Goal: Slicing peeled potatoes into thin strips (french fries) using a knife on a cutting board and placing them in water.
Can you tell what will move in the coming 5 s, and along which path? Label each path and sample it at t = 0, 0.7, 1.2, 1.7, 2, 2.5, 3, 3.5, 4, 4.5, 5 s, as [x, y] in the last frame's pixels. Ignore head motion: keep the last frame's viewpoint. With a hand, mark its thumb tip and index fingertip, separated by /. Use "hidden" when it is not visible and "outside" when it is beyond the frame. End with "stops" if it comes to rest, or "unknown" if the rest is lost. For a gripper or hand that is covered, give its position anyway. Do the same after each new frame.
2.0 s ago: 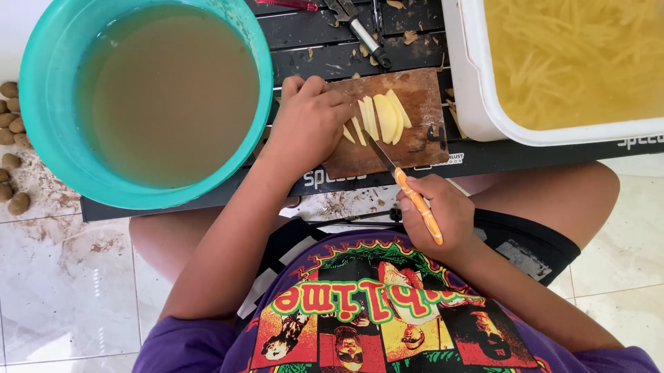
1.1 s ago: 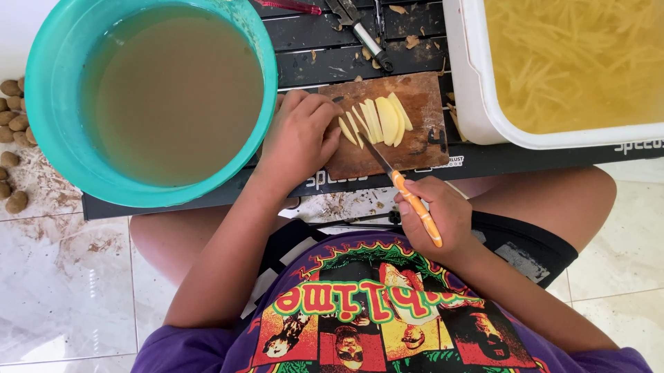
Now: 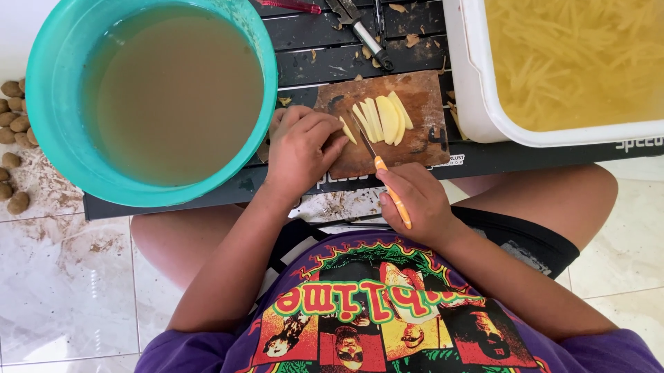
knife with orange patterned handle: [382, 169] [372, 169] [372, 168] [377, 166] [373, 167] [375, 169] [386, 181] [421, 184] [415, 165] [422, 157] [417, 147]
left hand: [343, 135]/[340, 125] [341, 133]/[344, 115] [342, 133]/[346, 117] [341, 134]/[347, 119] [340, 134]/[344, 120] [341, 135]/[341, 121] [344, 136]/[342, 110] [343, 134]/[338, 129] [347, 132]/[343, 126] [347, 133]/[344, 123] [346, 129]/[346, 119]
right hand: [383, 195]/[377, 171] [374, 192]/[369, 171] [373, 200]/[371, 173] [388, 196]/[382, 170] [385, 197]/[374, 173] [389, 198]/[380, 174] [401, 211]/[391, 186] [437, 220]/[432, 190] [427, 196]/[421, 166] [456, 170]/[438, 152] [436, 156]/[448, 137]

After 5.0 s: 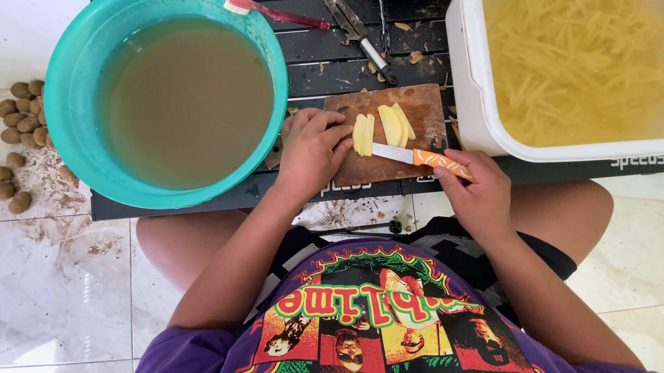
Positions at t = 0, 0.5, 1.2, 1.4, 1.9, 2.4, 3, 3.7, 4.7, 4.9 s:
knife with orange patterned handle: [419, 157] [413, 160] [407, 161] [406, 162] [406, 163] [470, 162] [636, 43] [516, 143] [421, 173] [406, 165]
bunch of thin potato strips: [363, 135] [366, 134] [360, 142] [357, 143] [361, 144] [408, 128] hidden hidden hidden hidden
broad potato slice: [389, 125] [389, 125] [389, 125] [389, 125] [389, 125] [389, 125] [389, 125] [392, 136] [358, 144] [357, 144]
half-moon potato slice: [403, 130] [403, 130] [403, 130] [403, 130] [403, 130] [403, 130] [403, 130] [399, 137] [382, 131] [382, 131]
left hand: [350, 139]/[350, 129] [354, 134]/[372, 108] [346, 139]/[369, 112] [333, 148]/[353, 122] [341, 151]/[355, 131] [327, 142]/[334, 116] [336, 148]/[343, 120] [382, 125]/[391, 124] [354, 158]/[352, 142] [356, 159]/[353, 141]
right hand: [437, 167]/[449, 149] [427, 171]/[439, 157] [420, 174]/[432, 158] [419, 175]/[431, 161] [419, 177]/[430, 163] [492, 189]/[509, 166] [647, 74]/outside [525, 194]/[532, 167] [418, 194]/[424, 176] [406, 178]/[409, 157]

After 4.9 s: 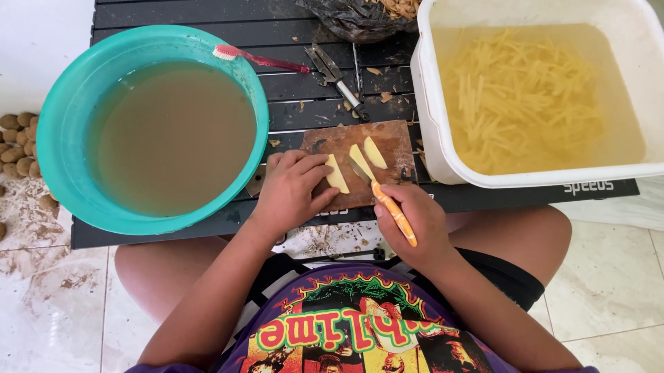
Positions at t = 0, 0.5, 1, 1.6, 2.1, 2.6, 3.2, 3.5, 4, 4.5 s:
knife with orange patterned handle: [379, 193] [357, 179] [356, 179] [354, 183] [360, 198] [369, 215] [382, 210] [383, 206] [353, 184] [364, 209]
right hand: [379, 204]/[381, 186] [350, 188]/[354, 173] [353, 183]/[352, 174] [350, 190]/[350, 182] [358, 210]/[360, 201] [366, 228]/[368, 219] [385, 221]/[386, 210] [387, 215]/[388, 205] [349, 191]/[351, 179] [361, 223]/[361, 213]

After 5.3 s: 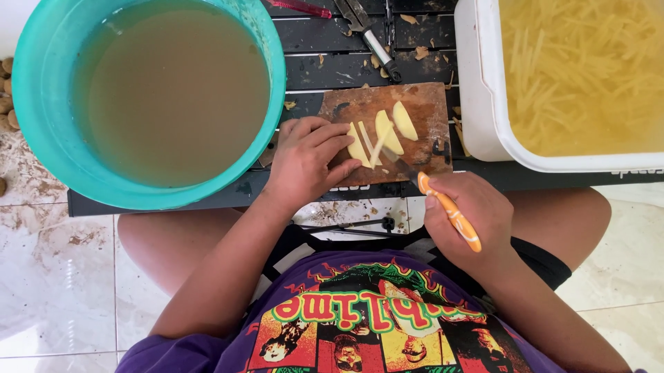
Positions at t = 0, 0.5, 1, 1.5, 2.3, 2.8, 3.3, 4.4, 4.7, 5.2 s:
knife with orange patterned handle: [425, 184] [416, 167] [415, 177] [410, 170] [386, 160] [381, 168] [398, 204] [377, 164] [380, 175] [403, 204]
right hand: [428, 199]/[429, 186] [416, 182]/[418, 166] [424, 187]/[423, 174] [418, 180]/[418, 165] [383, 174]/[386, 157] [378, 183]/[380, 169] [394, 221]/[397, 210] [371, 177]/[372, 162] [374, 192]/[376, 176] [404, 218]/[404, 205]

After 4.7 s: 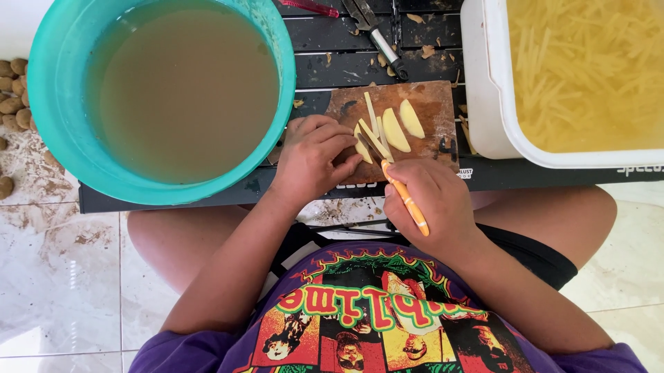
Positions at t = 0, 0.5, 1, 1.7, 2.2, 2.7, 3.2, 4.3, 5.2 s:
knife with orange patterned handle: [389, 171] [412, 199] [413, 181] [386, 175] [381, 189] [381, 190] [381, 191] [398, 187] [395, 182]
left hand: [358, 153]/[358, 144] [359, 154]/[357, 145] [357, 154]/[355, 145] [355, 150]/[350, 142] [341, 149]/[357, 138] [349, 154]/[359, 150] [352, 156]/[359, 150] [359, 163]/[354, 154] [364, 167]/[363, 150]
right hand: [384, 188]/[385, 172] [413, 213]/[413, 201] [417, 195]/[418, 180] [382, 196]/[386, 178] [375, 205]/[380, 195] [372, 208]/[384, 197] [372, 211]/[384, 198] [395, 205]/[401, 194] [393, 199]/[395, 184]

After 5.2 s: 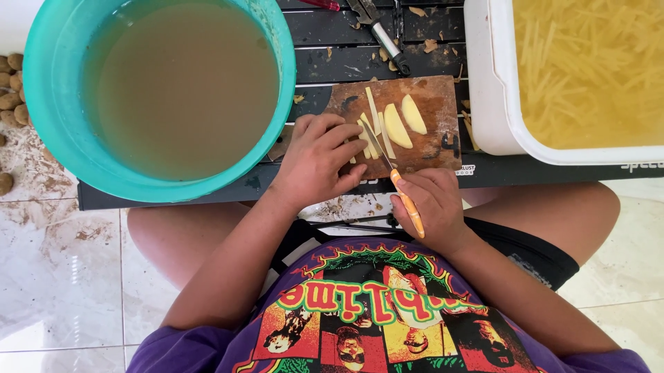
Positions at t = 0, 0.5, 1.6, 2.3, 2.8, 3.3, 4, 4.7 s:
knife with orange patterned handle: [396, 178] [392, 178] [392, 179] [391, 180] [390, 180] [387, 186] [381, 188] [391, 182]
left hand: [365, 164]/[364, 146] [361, 159]/[361, 139] [352, 162]/[369, 129] [349, 160]/[374, 132] [350, 157]/[372, 135] [353, 159]/[364, 140] [359, 154]/[371, 143] [349, 139]/[355, 135]
right hand: [394, 196]/[396, 180] [387, 194]/[392, 178] [387, 195]/[392, 181] [386, 193]/[392, 181] [385, 193]/[389, 182] [386, 201]/[385, 193] [384, 202]/[377, 198] [386, 199]/[387, 187]

